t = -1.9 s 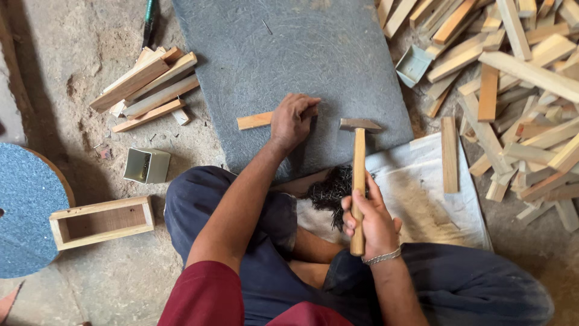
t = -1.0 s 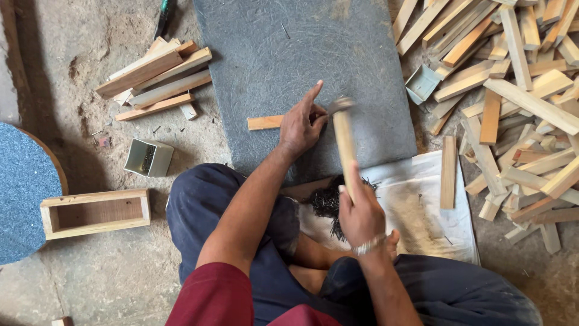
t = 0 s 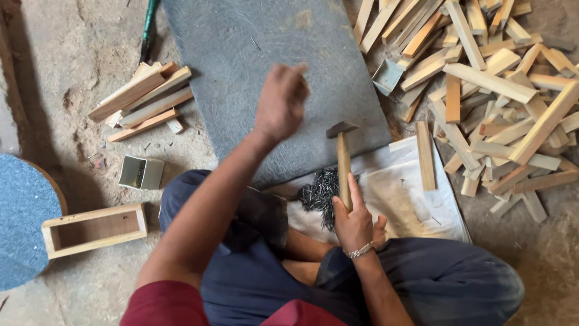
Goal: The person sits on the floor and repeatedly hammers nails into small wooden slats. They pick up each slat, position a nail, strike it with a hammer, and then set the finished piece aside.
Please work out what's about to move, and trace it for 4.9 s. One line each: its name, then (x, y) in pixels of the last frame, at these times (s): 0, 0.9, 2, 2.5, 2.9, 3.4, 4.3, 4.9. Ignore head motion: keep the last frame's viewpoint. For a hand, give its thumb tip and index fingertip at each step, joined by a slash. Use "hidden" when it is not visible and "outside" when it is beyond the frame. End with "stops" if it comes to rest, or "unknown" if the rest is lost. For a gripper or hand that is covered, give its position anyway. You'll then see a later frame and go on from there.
wooden-handled hammer: (344, 168) (331, 169) (358, 169) (358, 163) (352, 159) (354, 156) (325, 135) (343, 124)
light brown wooden slat: hidden (279, 119) (279, 119) (279, 119) (279, 119) (276, 113) (267, 115) (266, 116)
left hand: (299, 92)/(302, 71) (324, 208)/(323, 203) (325, 195)/(326, 191) (322, 199)/(325, 192) (302, 111)/(302, 104) (305, 105)/(307, 100) (305, 111)/(299, 80) (308, 115)/(291, 78)
right hand: (336, 199)/(353, 173) (331, 204)/(342, 175) (347, 190)/(367, 164) (347, 191)/(364, 168) (342, 190)/(361, 163) (343, 188)/(362, 163) (323, 171)/(333, 141) (334, 172)/(351, 150)

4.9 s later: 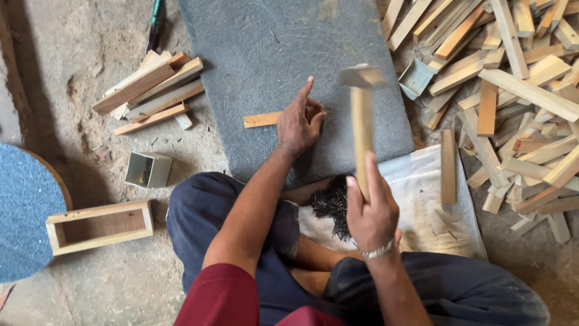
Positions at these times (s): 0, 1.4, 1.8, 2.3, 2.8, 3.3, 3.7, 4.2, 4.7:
wooden-handled hammer: (363, 131) (343, 172) (343, 169) (368, 179) (360, 180) (337, 171) (365, 184) (366, 180) (369, 177)
light brown wooden slat: (280, 119) (132, 93) stops
two-tone wooden slat: (448, 167) (456, 168) (479, 178) (302, 118) (282, 126) stops
left hand: (324, 116)/(307, 77) (447, 184)/(462, 180) (465, 174)/(480, 157) (284, 120)/(284, 113) (307, 176)/(311, 180) (325, 210)/(324, 209) (336, 196)/(329, 196) (314, 147)/(316, 140) (317, 114)/(322, 106)
right hand: (351, 182)/(371, 160) (330, 201)/(334, 186) (336, 200)/(332, 191) (358, 197)/(371, 177) (344, 203)/(367, 181) (333, 202)/(348, 172) (353, 209)/(371, 183) (355, 203)/(372, 178) (357, 201)/(373, 175)

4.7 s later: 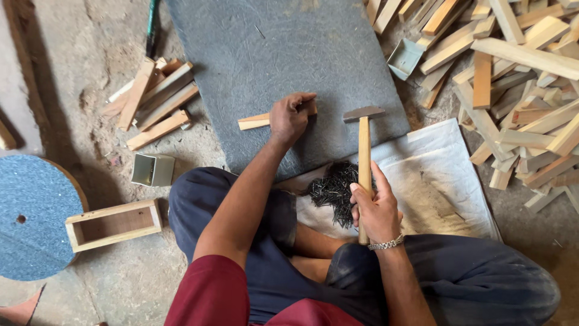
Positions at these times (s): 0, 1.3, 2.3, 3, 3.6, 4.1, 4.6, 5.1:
wooden-handled hammer: (365, 163) (338, 129) (346, 156) (354, 163) (333, 143) (336, 151) (357, 156) (358, 151)
two-tone wooden slat: (274, 118) (274, 119) (277, 118) (281, 102) (272, 114) stops
left hand: (310, 104)/(314, 95) (314, 112)/(302, 76) (314, 116)/(309, 81) (250, 108)/(245, 127) (335, 203)/(335, 199) (341, 210)/(334, 202) (304, 130)/(307, 126) (305, 100)/(307, 95)
right hand: (352, 187)/(369, 161) (337, 172)/(351, 143) (341, 192)/(357, 161) (348, 198)/(365, 169) (338, 179)/(350, 146) (335, 184)/(348, 151) (346, 181)/(365, 155) (348, 178)/(365, 152)

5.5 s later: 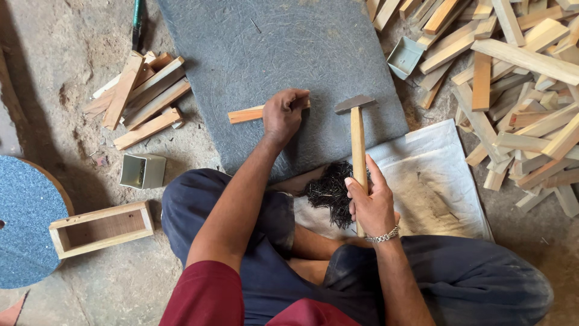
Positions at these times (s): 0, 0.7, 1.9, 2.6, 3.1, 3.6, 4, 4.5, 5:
wooden-handled hammer: (358, 152) (325, 134) (348, 164) (330, 186) (329, 194) (344, 186) (349, 173) (332, 154) (359, 184)
two-tone wooden slat: (266, 111) (263, 112) (265, 112) (140, 118) stops
orange-faced wooden slat: (481, 82) (481, 82) (481, 82) (481, 82) (440, 84) (274, 117) (277, 112) stops
left hand: (304, 97)/(305, 95) (306, 104)/(298, 74) (296, 113)/(298, 88) (330, 74)/(327, 59) (435, 105)/(429, 109) (253, 123)/(240, 112) (259, 128)/(252, 110) (319, 207)/(322, 202) (331, 213)/(328, 207)
right hand: (347, 182)/(365, 155) (325, 173)/(335, 138) (339, 196)/(359, 168) (317, 199)/(321, 183) (324, 198)/(324, 186) (335, 197)/(340, 182) (333, 196)/(357, 171) (324, 186)/(346, 153) (344, 202)/(361, 175)

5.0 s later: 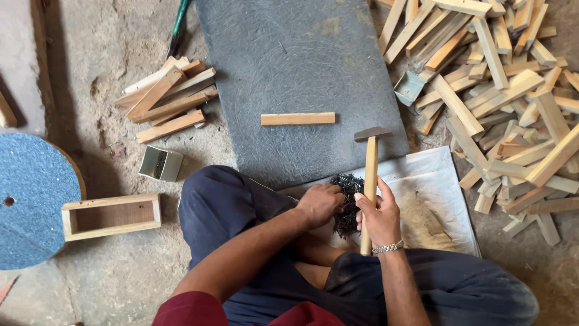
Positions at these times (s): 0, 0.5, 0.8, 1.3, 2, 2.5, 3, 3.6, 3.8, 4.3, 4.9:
wooden-handled hammer: (370, 181) (373, 179) (375, 178) (374, 176) (378, 176) (377, 173) (359, 144) (377, 127) (385, 138) (372, 169) (368, 169)
orange-faced wooden slat: (298, 119) (298, 119) (298, 119) (298, 119) (300, 116) (301, 116) (300, 117) (300, 117) (302, 120) (302, 105) (306, 111)
left hand: (339, 211)/(337, 206) (352, 205)/(343, 201) (349, 196)/(339, 194) (326, 153)/(323, 145) (337, 110)/(339, 106) (338, 111)/(341, 106) (338, 118)/(335, 84) (338, 118)/(332, 81) (337, 127)/(334, 84) (335, 105)/(351, 78) (283, 122)/(265, 112)
right hand: (356, 196)/(372, 175) (359, 193)/(372, 174) (361, 192)/(374, 172) (370, 182)/(368, 174) (377, 186)/(374, 175) (371, 186)/(381, 168) (352, 173)/(367, 145) (368, 169)/(386, 145) (366, 168)/(387, 150) (359, 194)/(378, 169) (357, 197)/(376, 171)

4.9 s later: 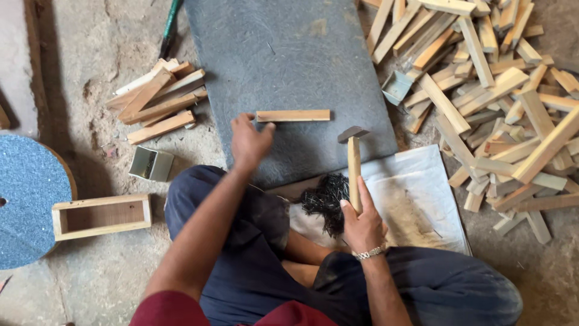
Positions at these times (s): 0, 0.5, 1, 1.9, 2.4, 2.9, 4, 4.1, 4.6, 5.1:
wooden-handled hammer: (355, 174) (340, 153) (336, 155) (362, 171) (362, 169) (357, 161) (359, 121) (351, 128) (355, 176) (353, 185)
orange-faced wooden slat: (293, 116) (286, 125) (286, 125) (289, 115) (289, 113) (286, 110) (283, 108) (283, 109) (276, 111) (193, 103)
left hand: (270, 127)/(252, 118) (325, 217)/(328, 215) (335, 217)/(331, 208) (320, 105)/(320, 99) (319, 106)/(323, 101) (323, 107)/(326, 103) (322, 119)/(311, 77) (320, 120)/(313, 78) (302, 115)/(308, 104) (319, 92)/(320, 74)
right hand: (343, 202)/(363, 176) (336, 184)/(349, 156) (333, 189)/(346, 160) (348, 192)/(367, 169) (347, 189)/(367, 166) (346, 186)/(365, 162) (348, 166)/(365, 143) (339, 163)/(357, 142) (346, 199)/(362, 176) (342, 196)/(356, 180)

